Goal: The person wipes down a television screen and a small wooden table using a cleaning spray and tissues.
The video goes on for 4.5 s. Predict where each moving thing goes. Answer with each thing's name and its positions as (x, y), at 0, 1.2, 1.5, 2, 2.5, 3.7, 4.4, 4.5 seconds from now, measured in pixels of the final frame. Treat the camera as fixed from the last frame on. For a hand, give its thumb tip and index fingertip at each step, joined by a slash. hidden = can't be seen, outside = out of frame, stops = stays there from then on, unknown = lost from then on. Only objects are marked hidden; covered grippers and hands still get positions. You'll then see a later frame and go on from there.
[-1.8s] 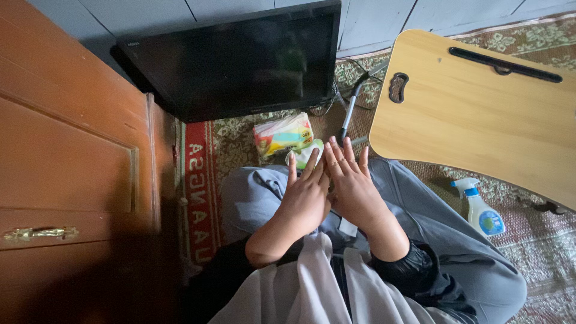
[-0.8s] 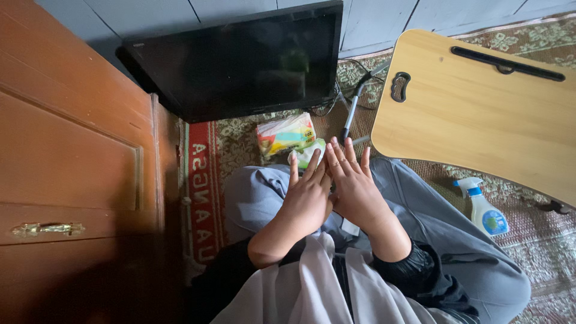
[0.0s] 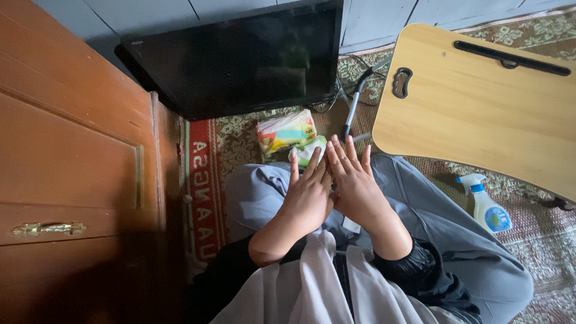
white spray bottle with blue nozzle: (488, 207) (488, 207) (488, 207) (488, 207) (476, 194) (495, 207) (494, 184) (491, 182)
small wooden folding table: (494, 116) (494, 116) (494, 116) (494, 116) (494, 116) (506, 117) (477, 132) (477, 134)
left hand: (329, 195)/(330, 158) (287, 138)/(281, 127) (292, 145)/(286, 136) (298, 152)/(295, 143) (295, 156)/(293, 148) (389, 139)/(381, 135) (350, 154)/(348, 146) (352, 153)/(350, 143)
right hand: (332, 196)/(331, 141) (332, 165)/(331, 154) (310, 161)/(322, 126) (315, 161)/(324, 133) (448, 196)/(483, 188) (503, 186)/(508, 185) (471, 149)/(472, 155) (466, 151)/(476, 160)

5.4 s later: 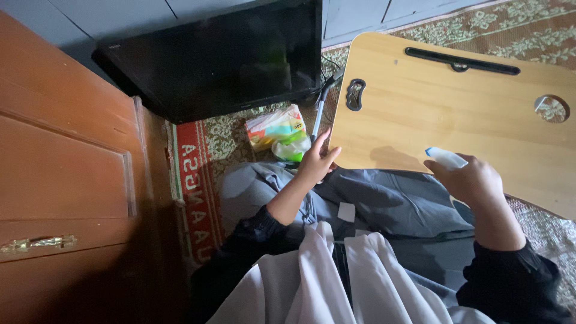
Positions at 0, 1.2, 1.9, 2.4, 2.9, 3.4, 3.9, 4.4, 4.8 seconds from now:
white spray bottle with blue nozzle: (454, 173) (499, 194) (334, 164) (202, 137) (200, 159) (203, 154) stops
small folded white tissue: (347, 212) (347, 212) (347, 212) (347, 212) (343, 210) (403, 148) (479, 133) (451, 119) (365, 141)
left hand: (339, 151)/(331, 130) (335, 156)/(331, 134) (350, 185)/(343, 153) (221, 136)/(211, 135) (220, 160)/(204, 156) (284, 152)/(274, 133) (360, 172)/(365, 147) (360, 173)/(359, 145) (358, 175)/(350, 127)
right hand: (429, 164)/(451, 158) (489, 181)/(484, 170) (332, 155)/(331, 136) (328, 143)/(328, 133) (345, 221)/(344, 208) (410, 158)/(414, 158) (450, 150)/(468, 139) (445, 134)/(447, 122) (365, 166)/(363, 148)

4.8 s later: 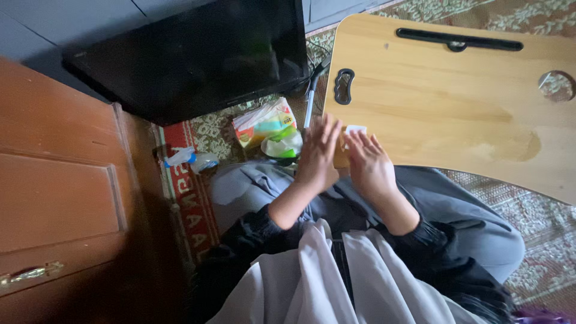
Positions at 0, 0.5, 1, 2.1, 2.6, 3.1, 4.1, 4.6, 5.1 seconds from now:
small folded white tissue: (356, 132) (342, 142) (333, 141) (326, 44) (380, 20) (361, 108) (572, 151) (416, 135) (476, 151)
left hand: (350, 172)/(337, 123) (345, 165)/(318, 121) (347, 167)/(318, 123) (349, 167)/(314, 121) (351, 167)/(317, 121) (349, 166)/(320, 121) (352, 168)/(326, 125) stops
right hand: (358, 159)/(355, 141) (351, 173)/(344, 146) (332, 176)/(331, 148) (318, 51)/(329, 28) (366, 34)/(375, 21) (364, 129)/(364, 105) (531, 148)/(554, 142) (403, 164)/(413, 140) (442, 164)/(466, 149)

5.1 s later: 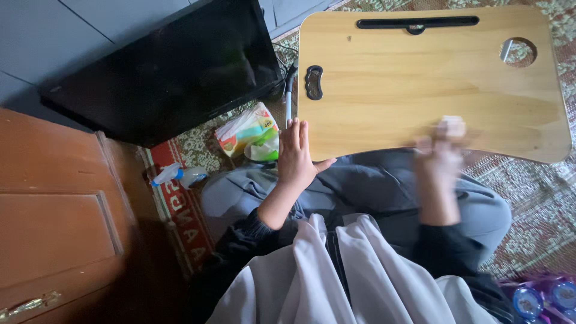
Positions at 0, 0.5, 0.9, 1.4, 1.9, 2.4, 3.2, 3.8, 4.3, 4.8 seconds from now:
small folded white tissue: (453, 126) (511, 131) (477, 114) (556, 105) (368, 114) (550, 81) (468, 32) (407, 23) (315, 14) hidden
left hand: (334, 159)/(303, 121) (335, 161)/(303, 122) (332, 161)/(301, 123) (334, 162)/(301, 122) (333, 165)/(301, 124) (331, 166)/(300, 125) (331, 166)/(300, 125) (331, 171)/(295, 127) stops
right hand: (422, 143)/(443, 126) (465, 146)/(487, 124) (446, 128)/(470, 112) (520, 110)/(540, 93) (362, 149)/(366, 126) (506, 94)/(522, 87) (438, 42)/(459, 33) (391, 46)/(402, 23) (304, 41)/(312, 16) (448, 28)/(466, 10)

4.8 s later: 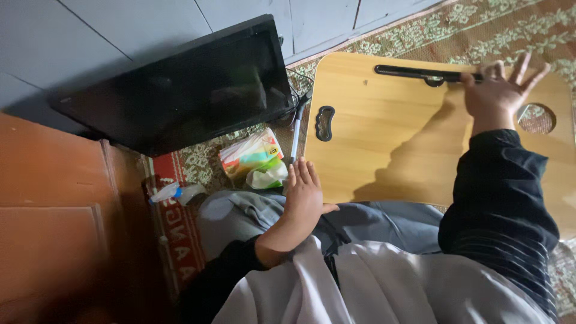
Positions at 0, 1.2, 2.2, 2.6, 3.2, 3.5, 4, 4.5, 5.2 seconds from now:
small folded white tissue: hidden (420, 98) (454, 94) (342, 91) (550, 172) (439, 153) outside (569, 224) (412, 178)
right hand: (466, 81)/(485, 66) (398, 117)/(409, 99) (422, 101)/(449, 85) (325, 110)/(335, 96) (527, 174)/(542, 169) (431, 172)/(439, 155) (543, 154)/outside (535, 219)/(567, 215) (388, 209)/(406, 185)

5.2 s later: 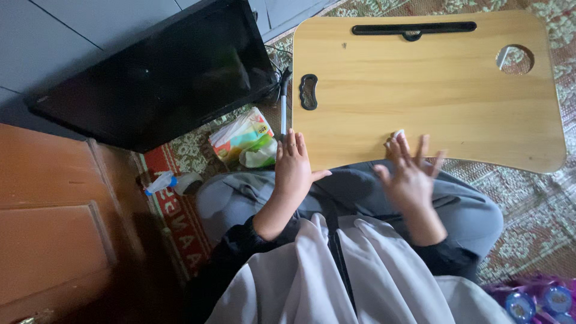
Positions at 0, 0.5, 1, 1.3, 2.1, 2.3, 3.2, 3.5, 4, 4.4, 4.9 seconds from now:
small folded white tissue: (398, 136) (559, 158) (328, 139) (298, 120) (292, 108) (293, 77) (297, 25) (322, 2) (324, 47) (379, 31) (421, 72)
left hand: (330, 172)/(296, 131) (330, 171)/(296, 131) (323, 164)/(292, 128) (320, 163)/(287, 128) (323, 164)/(278, 130) (329, 169)/(279, 129) (329, 167)/(295, 126) stops
right hand: (377, 169)/(393, 143) (515, 153)/(545, 152) (315, 179)/(326, 144) (300, 152)/(298, 126) (289, 143)/(292, 111) (281, 109)/(292, 80) (282, 49)/(295, 22) (303, 27)/(319, 10) (318, 79)/(324, 51) (358, 55)/(377, 32) (398, 101)/(412, 80)

